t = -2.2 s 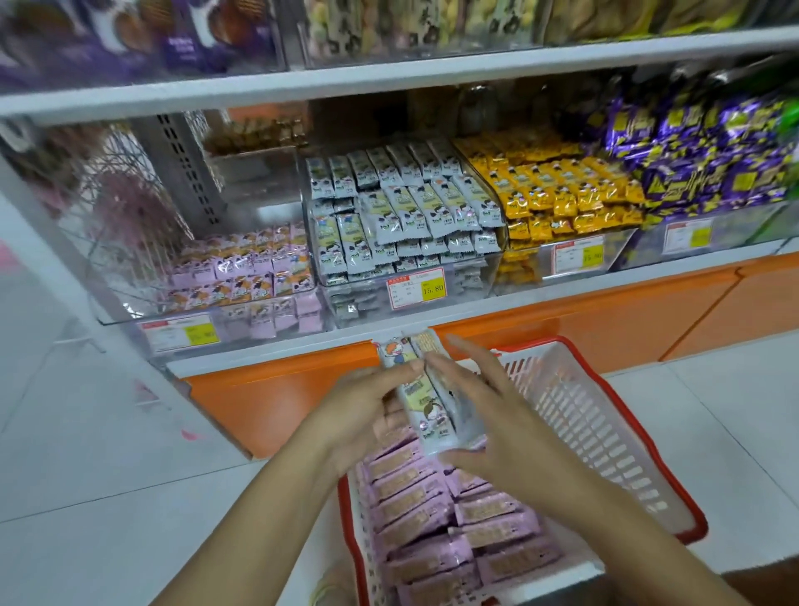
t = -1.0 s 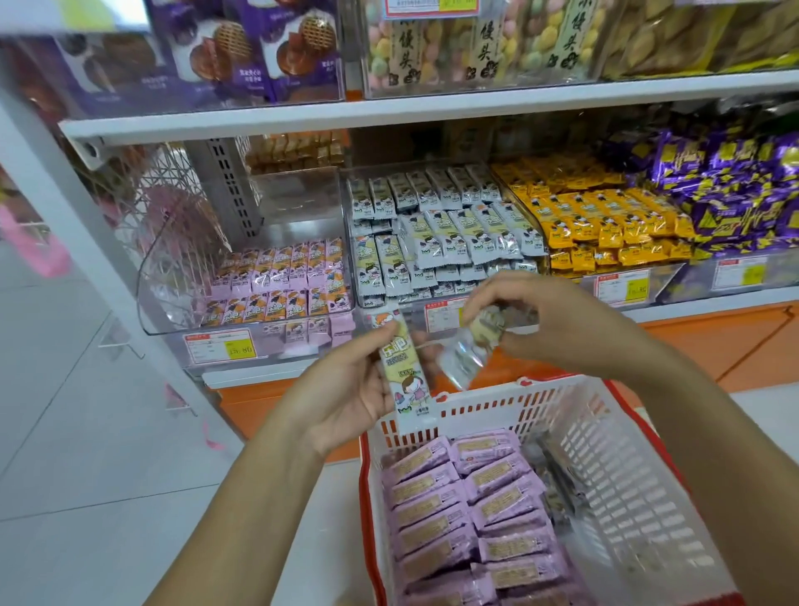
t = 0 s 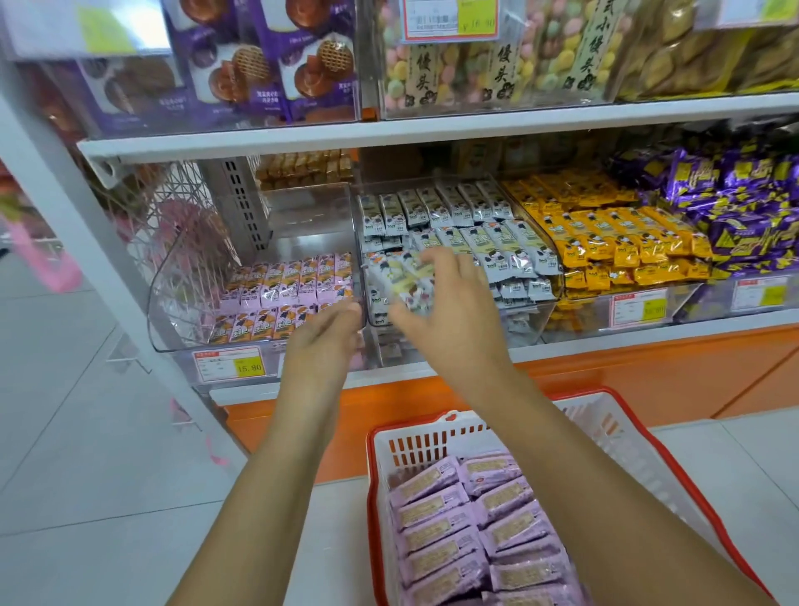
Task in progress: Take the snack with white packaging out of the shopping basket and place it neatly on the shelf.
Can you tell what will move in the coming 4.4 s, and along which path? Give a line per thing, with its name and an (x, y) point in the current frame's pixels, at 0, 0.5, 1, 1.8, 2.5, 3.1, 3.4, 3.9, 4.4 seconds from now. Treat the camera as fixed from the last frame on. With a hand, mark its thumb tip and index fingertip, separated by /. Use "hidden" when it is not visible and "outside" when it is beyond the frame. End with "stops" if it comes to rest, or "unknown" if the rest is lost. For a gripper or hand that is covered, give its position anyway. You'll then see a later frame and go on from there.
pair of white snack packets: (402, 279) (387, 250) (419, 256) stops
pair of white snack packets: (575, 497) (575, 497) (575, 497) (575, 497) (560, 483) (569, 490) (574, 497) (601, 495) (555, 420)
left hand: (358, 305)/(367, 297) (374, 319)/(383, 296) (375, 322)/(367, 299) (433, 497)/(422, 492) (428, 506)/(419, 508) (436, 524)/(427, 521) (432, 528)/(423, 529) (468, 505)/(459, 515) (539, 429)/(539, 429)
right hand: (394, 299)/(417, 252) (374, 264)/(399, 255) (388, 272)/(413, 235) (596, 493)/(599, 474) (565, 528)/(575, 524) (569, 539)/(577, 536) (561, 545)/(580, 550) (596, 529)/(606, 527) (540, 451)/(533, 425)

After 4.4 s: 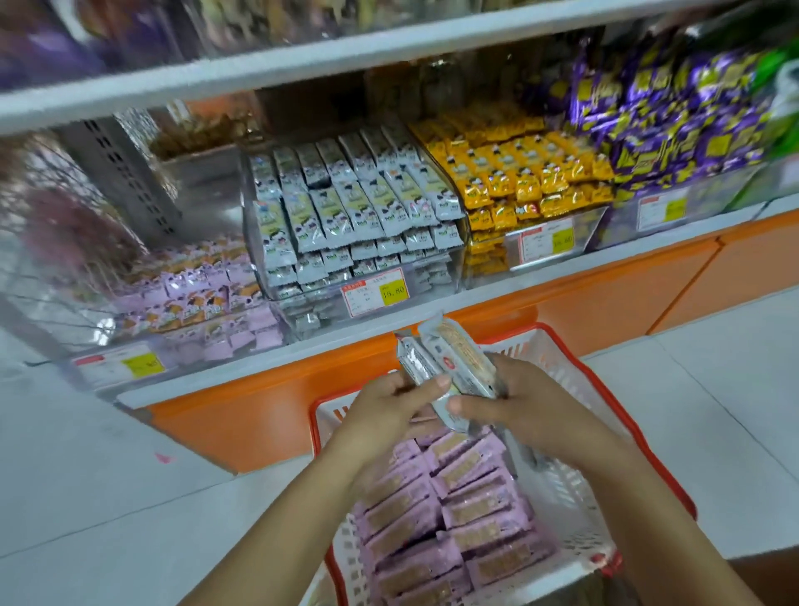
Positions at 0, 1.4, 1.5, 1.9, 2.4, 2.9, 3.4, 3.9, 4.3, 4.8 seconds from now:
pair of white snack packets: (447, 369) (335, 311) (329, 308) (295, 266) (299, 151) (288, 140) (300, 147) stops
pair of white snack packets: (505, 426) (505, 426) (505, 426) (505, 426) (505, 426) (505, 426) (505, 426) (505, 426) (505, 408) (500, 423)
left hand: (447, 378)/(453, 377) (268, 283)/(332, 286) (266, 281)/(332, 281) (264, 265)/(308, 250) (263, 264)/(245, 238) (263, 266)/(246, 237) (342, 348)/(339, 377) (358, 438)/(349, 423) (359, 442)/(346, 445) (361, 447)/(352, 438)
right hand: (446, 400)/(441, 375) (393, 279)/(382, 296) (371, 278)/(368, 296) (278, 312)/(304, 250) (293, 150)/(319, 135) (270, 149)/(307, 137) (489, 323)/(506, 349) (499, 449)/(527, 416) (500, 448)/(533, 428) (508, 459)/(525, 446)

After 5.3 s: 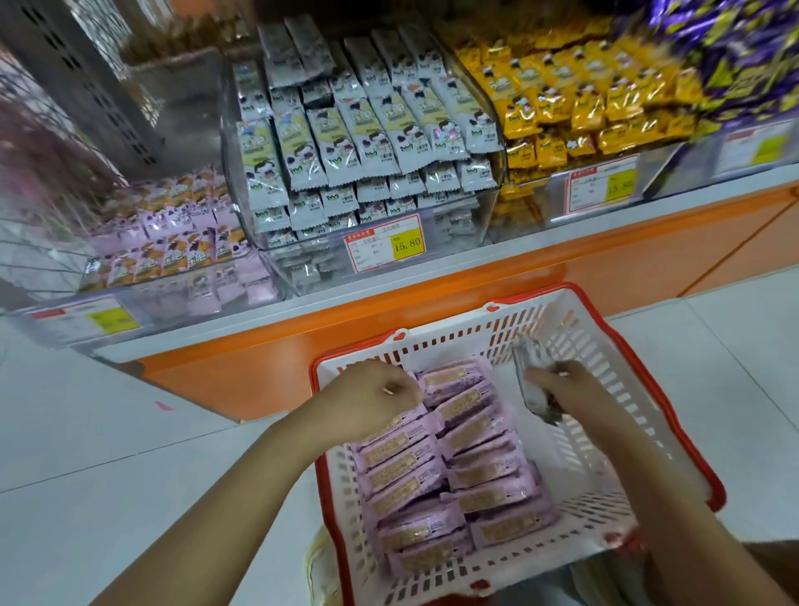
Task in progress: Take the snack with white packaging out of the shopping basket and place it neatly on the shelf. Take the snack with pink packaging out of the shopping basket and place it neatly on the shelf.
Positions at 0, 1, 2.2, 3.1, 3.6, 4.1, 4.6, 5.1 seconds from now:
pair of white snack packets: (534, 379) (459, 312) (339, 26) (354, 40) stops
pair of pink snack packets: (452, 377) (452, 377) (452, 377) (452, 377) (436, 382) (411, 396) (274, 410) (127, 372)
left hand: (423, 388)/(427, 389) (444, 313)/(446, 325) (286, 75)/(271, 76) (325, 382)/(317, 381) (351, 419)/(342, 414) (272, 447)/(279, 438) (214, 404)/(225, 374) (86, 305)/(20, 334)
right hand: (525, 373)/(537, 387) (437, 358)/(482, 262) (325, 40)/(342, 41) (439, 353)/(445, 351) (438, 408)/(433, 361) (431, 422)/(413, 380) (245, 406)/(223, 414) (18, 370)/(85, 336)

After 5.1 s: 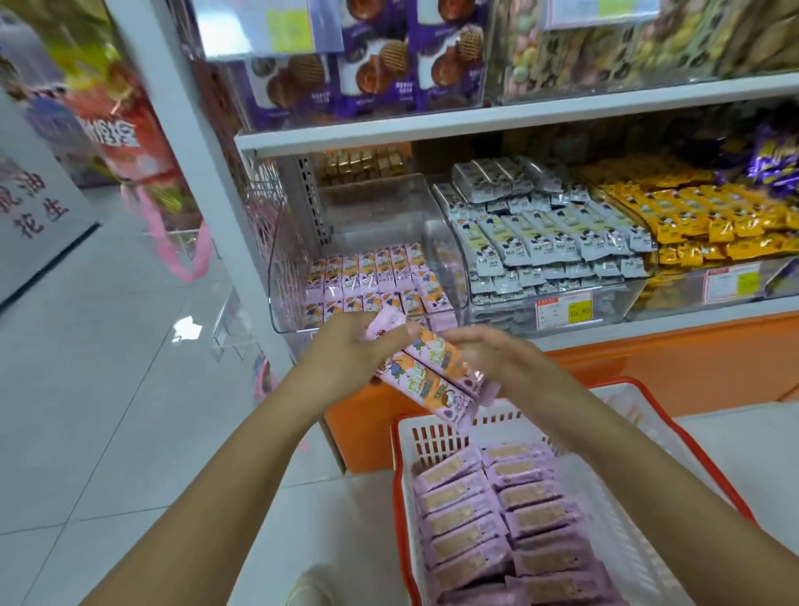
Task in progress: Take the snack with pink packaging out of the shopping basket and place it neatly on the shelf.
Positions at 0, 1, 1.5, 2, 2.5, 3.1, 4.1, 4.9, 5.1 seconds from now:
pair of pink snack packets: (431, 371) (388, 311) (405, 299) stops
pair of pink snack packets: (448, 469) (448, 469) (448, 469) (448, 469) (444, 468) (468, 459) (363, 292) (363, 317) (368, 315)
left hand: (423, 321)/(367, 337) (340, 304)/(348, 312) (357, 318)/(363, 307) (404, 476)/(402, 481) (390, 498)/(394, 508) (452, 449)/(439, 441) (335, 267)/(349, 296) (299, 309)/(312, 302) (314, 310)/(323, 302)
right hand: (449, 344)/(426, 340) (352, 306)/(366, 259) (378, 297)/(402, 265) (466, 473)/(465, 447) (475, 503)/(440, 473) (484, 458)/(455, 463) (340, 313)/(332, 225) (326, 300)/(364, 268) (330, 302)/(366, 262)

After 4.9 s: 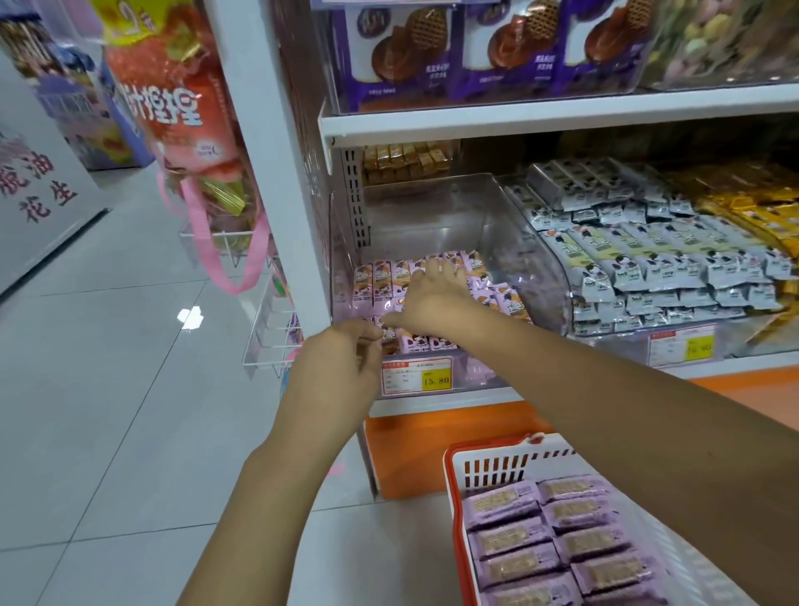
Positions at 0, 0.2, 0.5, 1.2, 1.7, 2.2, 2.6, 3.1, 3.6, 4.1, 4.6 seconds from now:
pair of pink snack packets: (518, 565) (518, 565) (518, 565) (518, 603) (565, 562) (590, 470) (481, 362) (405, 322) (377, 285) (373, 329) (379, 327)
left hand: (370, 334)/(381, 324) (390, 337)/(397, 326) (459, 390)/(433, 428) (478, 535)/(473, 541) (508, 557)/(484, 530) (575, 495)/(570, 499) (497, 407)/(493, 401) (424, 358)/(418, 354) (367, 378)/(336, 396) (368, 376)/(347, 392) (432, 443)/(404, 461)
right hand: (382, 316)/(422, 279) (388, 319)/(425, 273) (462, 318)/(489, 333) outside/(498, 579) (556, 590)/(535, 531) (636, 444)/(536, 384) (486, 338)/(473, 319) (403, 276)/(404, 280) (376, 253)/(376, 245) (359, 311)/(358, 296) (433, 317)/(444, 329)

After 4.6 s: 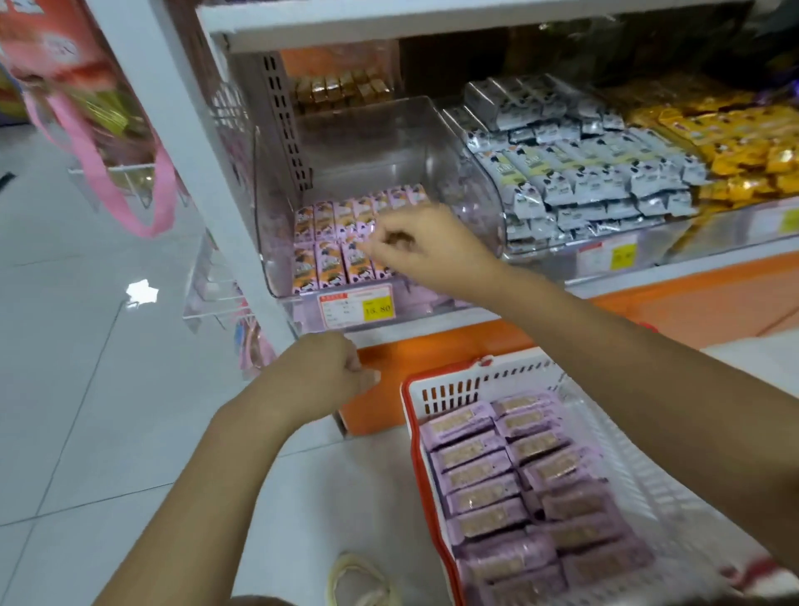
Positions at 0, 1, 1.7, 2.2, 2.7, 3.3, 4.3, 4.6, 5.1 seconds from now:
pair of pink snack packets: (558, 467) (559, 480) (541, 429) (441, 312) (353, 202) (303, 219) (312, 219) stops
left hand: (379, 369)/(351, 389) (449, 450)/(438, 453) (511, 376)/(509, 379) (423, 272)/(404, 314) (294, 225)/(310, 258) (286, 260)/(289, 295) (432, 448)/(426, 434) (434, 469)/(421, 460) (437, 465)/(431, 451)
right hand: (369, 245)/(382, 258) (582, 496)/(548, 440) (523, 393)/(465, 392) (467, 346)/(443, 274) (360, 224)/(374, 204) (279, 215)/(315, 214) (497, 454)/(493, 423) (543, 575)/(491, 504) (534, 578)/(472, 523)

